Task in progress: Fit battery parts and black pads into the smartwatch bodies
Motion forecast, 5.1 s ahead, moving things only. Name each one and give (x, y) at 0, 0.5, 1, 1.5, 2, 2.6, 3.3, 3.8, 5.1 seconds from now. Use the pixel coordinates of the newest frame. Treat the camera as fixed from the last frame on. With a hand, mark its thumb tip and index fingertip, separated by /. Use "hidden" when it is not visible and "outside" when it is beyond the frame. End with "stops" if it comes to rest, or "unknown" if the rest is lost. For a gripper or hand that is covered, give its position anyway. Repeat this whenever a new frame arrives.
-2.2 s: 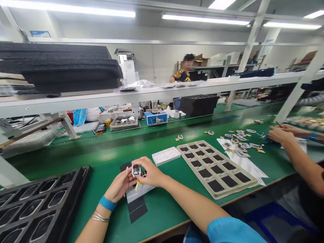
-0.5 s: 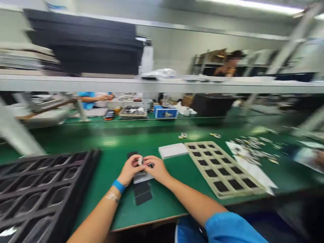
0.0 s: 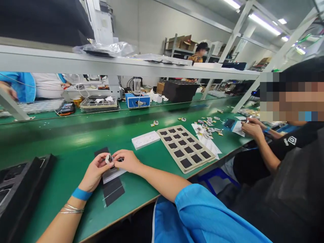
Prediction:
white smartwatch body with yellow battery: (109, 159) (110, 158) (108, 158) (109, 157) (103, 158) (111, 163) (112, 165) (96, 162) (103, 162)
left hand: (115, 163)/(110, 156) (116, 162)/(110, 155) (107, 159)/(108, 152) (111, 162)/(106, 153) (104, 159)/(101, 154) (112, 164)/(113, 155) (114, 161)/(115, 158) (96, 159)/(96, 156) (103, 158)/(102, 158)
right hand: (113, 164)/(112, 164) (114, 163)/(112, 164) (142, 137)/(139, 137) (113, 158)/(114, 160) (110, 168)/(112, 162) (113, 158)/(112, 153) (111, 158)/(106, 155) (113, 168)/(109, 165) (113, 163)/(113, 165)

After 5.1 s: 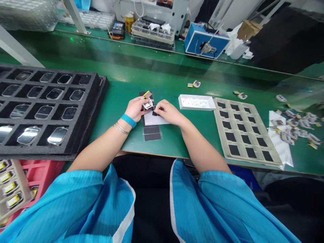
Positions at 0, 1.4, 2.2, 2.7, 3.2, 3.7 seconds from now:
white smartwatch body with yellow battery: (148, 104) (153, 107) (153, 103) (156, 102) (153, 104) (53, 109)
left hand: (150, 100)/(148, 99) (155, 107)/(158, 102) (154, 100)/(158, 97) (162, 104)/(162, 98) (159, 106)/(158, 104) (49, 109)/(62, 94)
right hand: (155, 109)/(155, 111) (157, 101)/(157, 101) (155, 104)/(149, 105) (152, 104)/(151, 93) (152, 110)/(149, 96) (144, 120)/(141, 104)

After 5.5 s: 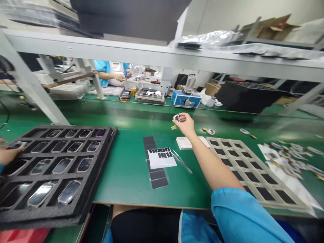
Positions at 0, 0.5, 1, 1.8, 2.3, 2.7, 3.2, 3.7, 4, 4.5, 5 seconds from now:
white smartwatch body with yellow battery: (180, 118) (175, 137) (170, 141) (157, 146) (156, 147) (155, 147) (160, 147) (156, 144) (155, 144) (157, 146) (164, 152)
right hand: (172, 121)/(177, 117) (174, 139)/(180, 134) (169, 144)/(175, 137) (164, 149)/(163, 150) (163, 150)/(161, 153) (164, 151)/(161, 151) (166, 149)/(165, 151) (169, 145)/(167, 140) (165, 155)/(164, 151) (169, 150)/(166, 147) (167, 148)/(166, 142)

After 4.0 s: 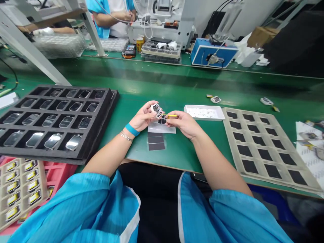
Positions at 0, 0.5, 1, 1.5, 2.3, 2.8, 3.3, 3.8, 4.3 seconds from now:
white smartwatch body with yellow battery: (157, 110) (158, 113) (164, 120) (157, 117) (154, 115) (154, 116) (159, 120) (158, 121) (161, 120)
left hand: (158, 114)/(157, 103) (160, 115)/(160, 107) (164, 122)/(165, 116) (159, 115)/(159, 113) (154, 112)/(154, 111) (156, 114)/(157, 112) (161, 118)/(162, 116) (160, 119)/(162, 118) (162, 122)/(167, 116)
right hand: (164, 121)/(165, 117) (169, 115)/(166, 112) (168, 114)/(169, 108) (162, 111)/(161, 105) (161, 120)/(163, 122) (164, 119)/(164, 120) (160, 120)/(165, 119) (161, 122)/(163, 120) (165, 113)/(165, 114)

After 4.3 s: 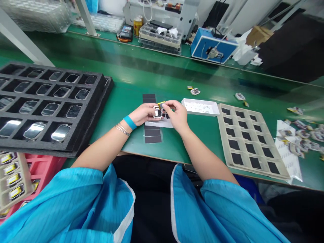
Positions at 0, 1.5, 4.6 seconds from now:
white smartwatch body with yellow battery: (158, 112) (97, 118) hidden
left hand: (159, 114)/(164, 109) (93, 119)/(106, 102) (30, 86)/(13, 85)
right hand: (163, 105)/(163, 106) (155, 113)/(157, 102) (109, 150)/(103, 148)

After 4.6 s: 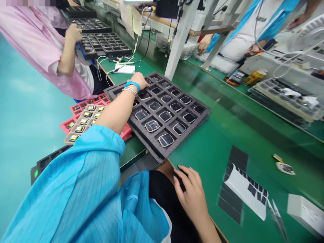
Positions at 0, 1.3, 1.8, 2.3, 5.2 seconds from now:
white smartwatch body with yellow battery: (286, 168) (286, 168) (279, 158) (270, 152) hidden
right hand: (177, 177)/(174, 171) (297, 162)/(290, 170) (269, 137)/(288, 152) (263, 147)/(276, 150) unknown

